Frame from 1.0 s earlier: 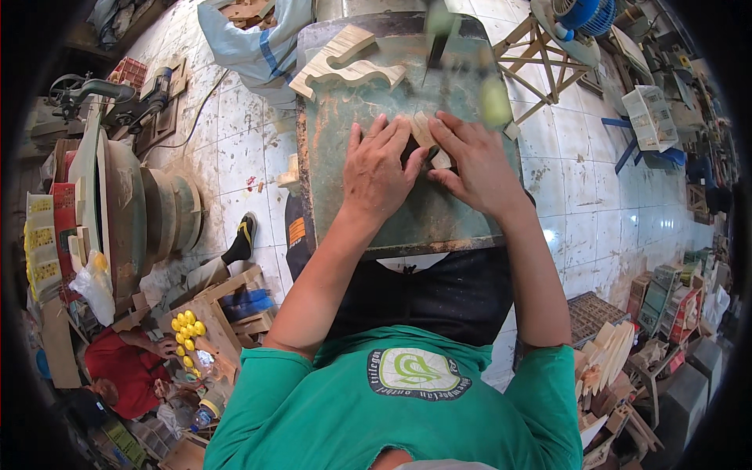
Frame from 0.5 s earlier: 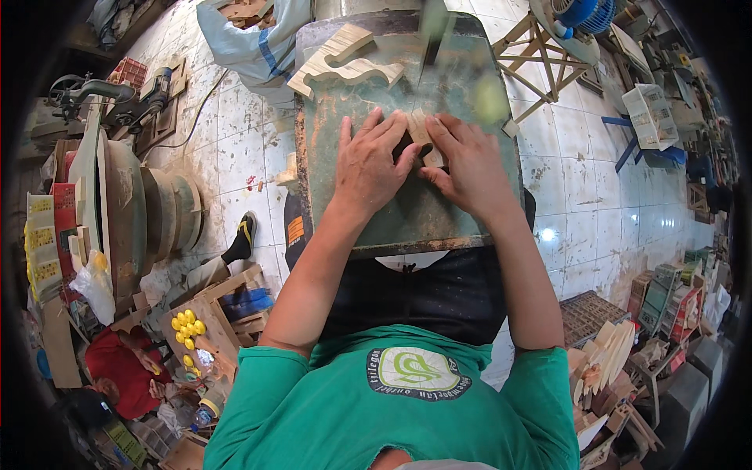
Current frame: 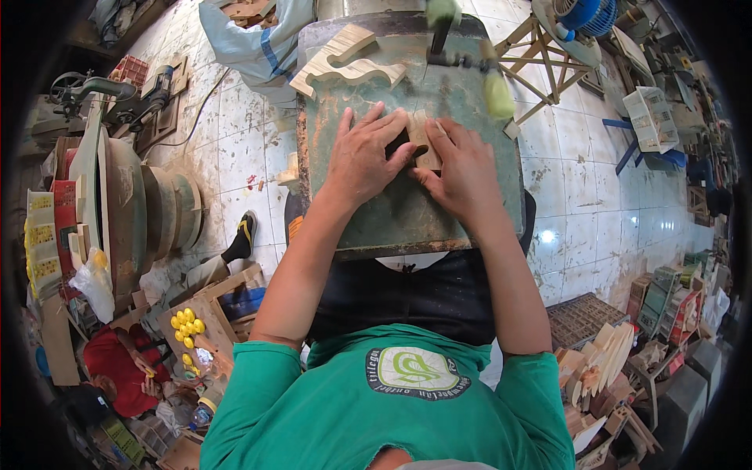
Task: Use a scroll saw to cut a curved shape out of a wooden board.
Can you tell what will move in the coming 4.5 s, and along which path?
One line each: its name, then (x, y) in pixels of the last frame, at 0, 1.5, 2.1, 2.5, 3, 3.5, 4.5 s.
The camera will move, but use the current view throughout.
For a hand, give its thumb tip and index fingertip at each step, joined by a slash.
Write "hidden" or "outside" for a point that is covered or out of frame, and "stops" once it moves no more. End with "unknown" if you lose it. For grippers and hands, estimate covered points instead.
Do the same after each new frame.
small curved wooden piece: (417, 132) (412, 130) (414, 128) (415, 124) (416, 123) (418, 121) (419, 115)
left hand: (409, 147)/(405, 114) (395, 136)/(404, 104) (399, 137)/(403, 104) (406, 138)/(400, 105) (395, 127)/(404, 99) (397, 119)/(407, 101) (401, 122)/(402, 105)
right hand: (418, 173)/(429, 123) (398, 165)/(423, 121) (408, 162)/(425, 118) (416, 162)/(425, 116) (419, 159)/(424, 113) (427, 155)/(424, 109) (444, 145)/(419, 99)

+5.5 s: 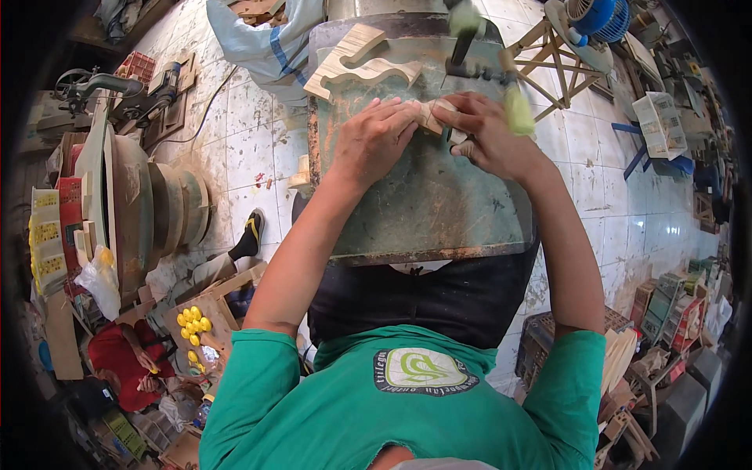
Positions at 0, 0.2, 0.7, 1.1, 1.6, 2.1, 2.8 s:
small curved wooden piece: (434, 117) (433, 117) (432, 117) (433, 117) (431, 117) (432, 115) (456, 132)
left hand: (413, 124)/(417, 108) (414, 121)/(418, 104) (414, 119)/(418, 102) (413, 118)/(419, 102) (411, 118)/(421, 101) (413, 113)/(422, 99) (388, 126)/(386, 112)
right hand: (454, 151)/(434, 106) (452, 148)/(434, 105) (452, 146)/(434, 106) (447, 149)/(434, 108) (446, 148)/(436, 104) (443, 148)/(437, 106) (458, 167)/(470, 122)

